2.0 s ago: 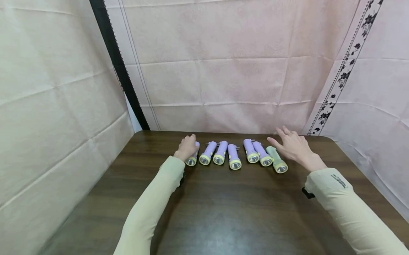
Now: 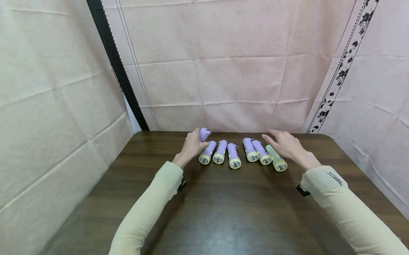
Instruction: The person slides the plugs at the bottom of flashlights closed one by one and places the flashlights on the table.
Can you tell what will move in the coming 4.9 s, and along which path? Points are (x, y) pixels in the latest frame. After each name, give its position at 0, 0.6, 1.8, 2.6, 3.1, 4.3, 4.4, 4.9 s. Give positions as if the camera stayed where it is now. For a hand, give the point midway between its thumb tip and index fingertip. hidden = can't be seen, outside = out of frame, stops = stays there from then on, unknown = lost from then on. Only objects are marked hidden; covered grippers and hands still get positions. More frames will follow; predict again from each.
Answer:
purple flashlight with yellow rim: (202, 140) (209, 141) (220, 149) (221, 150) (221, 151) (184, 165) stops
left hand: (203, 139) (209, 137) (223, 145) (226, 145) (226, 146) (189, 157) stops
right hand: (264, 132) (258, 133) (234, 142) (232, 142) (232, 143) (255, 132) stops

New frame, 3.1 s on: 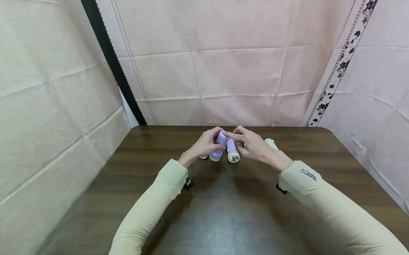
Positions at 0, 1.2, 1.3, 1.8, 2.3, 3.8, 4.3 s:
purple flashlight with yellow rim: (219, 146) (182, 160) (183, 161) (182, 161) (184, 162) hidden hidden
purple flashlight with yellow rim: (204, 155) (204, 155) (204, 155) (204, 155) (204, 155) (210, 140) (214, 141)
left hand: (224, 141) (187, 152) (187, 153) (187, 152) (197, 142) (209, 135) (213, 134)
right hand: (230, 138) (254, 127) (254, 127) (255, 128) (253, 129) stops

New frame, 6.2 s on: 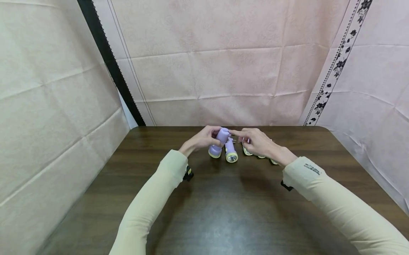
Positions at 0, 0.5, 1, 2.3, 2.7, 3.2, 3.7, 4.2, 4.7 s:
purple flashlight with yellow rim: (219, 142) (219, 145) (220, 146) (194, 163) stops
left hand: (223, 140) (225, 142) (226, 142) (198, 150) (198, 152) (198, 151) (214, 138) (224, 140) (218, 140)
right hand: (235, 136) (234, 138) (233, 138) (238, 144) (238, 145) (239, 145) (245, 144) (247, 143) (252, 145)

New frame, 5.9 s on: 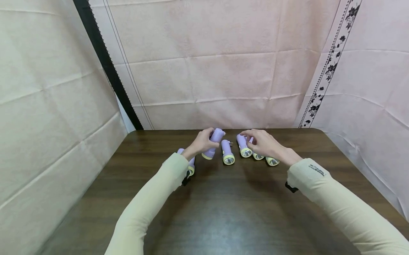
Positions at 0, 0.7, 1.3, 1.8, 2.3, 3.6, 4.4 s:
purple flashlight with yellow rim: (213, 144) (216, 144) (217, 145) (219, 146) (217, 147) (205, 160) (211, 168)
left hand: (216, 140) (220, 143) (222, 144) (224, 145) (223, 144) (207, 153) (209, 149)
right hand: (243, 138) (232, 139) (233, 140) (232, 141) (229, 140) (233, 140) (244, 140)

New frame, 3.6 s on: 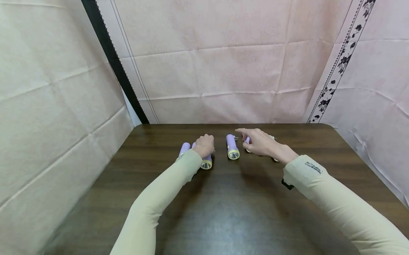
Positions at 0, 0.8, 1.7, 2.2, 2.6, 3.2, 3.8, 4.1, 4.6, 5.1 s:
purple flashlight with yellow rim: (207, 158) (215, 170) (210, 171) stops
purple flashlight with yellow rim: (232, 147) (232, 147) (230, 150) (229, 138) (228, 139) (229, 141) (231, 143) (231, 143) (232, 144) (226, 142)
left hand: (211, 149) (214, 145) (232, 143) (232, 134) (231, 135) (233, 137) (235, 139) (236, 139) (237, 140) (232, 135)
right hand: (238, 137) (249, 136) (264, 138) (263, 130) (260, 133) (250, 136) (247, 138) (246, 138) (245, 137) (244, 134)

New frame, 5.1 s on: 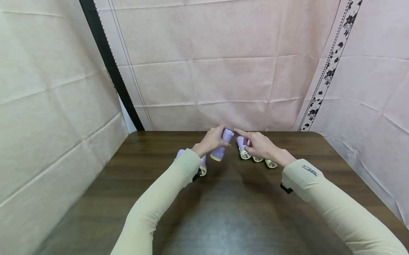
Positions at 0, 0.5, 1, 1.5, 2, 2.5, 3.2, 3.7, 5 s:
purple flashlight with yellow rim: (222, 145) (214, 157) (213, 161) stops
purple flashlight with yellow rim: (243, 147) (243, 147) (243, 147) (243, 147) (243, 147) (243, 147) (245, 148) (236, 144) (236, 142)
left hand: (227, 139) (219, 146) (218, 151) (217, 153) (217, 155) (235, 141) (241, 141) (236, 141) (236, 140)
right hand: (239, 138) (239, 138) (240, 139) (241, 138) (245, 137) (252, 136) (261, 139) (261, 139) (248, 138)

